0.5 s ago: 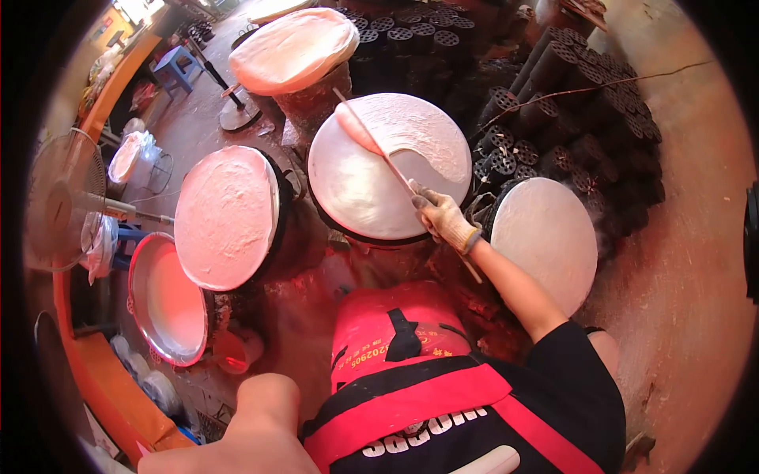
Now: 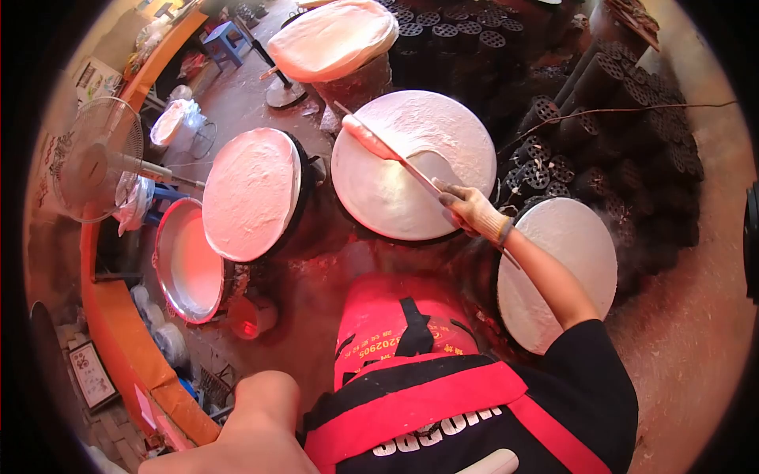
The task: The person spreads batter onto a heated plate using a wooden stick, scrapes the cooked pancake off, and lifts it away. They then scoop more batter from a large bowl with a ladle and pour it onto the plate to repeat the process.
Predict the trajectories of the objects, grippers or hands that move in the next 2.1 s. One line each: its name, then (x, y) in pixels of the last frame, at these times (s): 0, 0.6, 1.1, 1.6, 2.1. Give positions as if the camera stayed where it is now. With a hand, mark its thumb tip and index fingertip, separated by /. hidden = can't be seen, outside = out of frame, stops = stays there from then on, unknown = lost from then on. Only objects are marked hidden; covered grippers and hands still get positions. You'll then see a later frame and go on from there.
long flat wooden stick: (425, 181) (413, 209) (394, 251) (322, 193) (336, 232)
metal ladle with long pale handle: (486, 465) (488, 458) (112, 365) (170, 320) (187, 319)
left hand: outside outside (116, 394)/(131, 390) (182, 311)/(184, 324) (205, 319)/(208, 327)
right hand: (446, 198)/(440, 187) (469, 247)/(461, 234) (417, 321)/(421, 303) (315, 201)/(322, 194) (334, 228)/(340, 219)

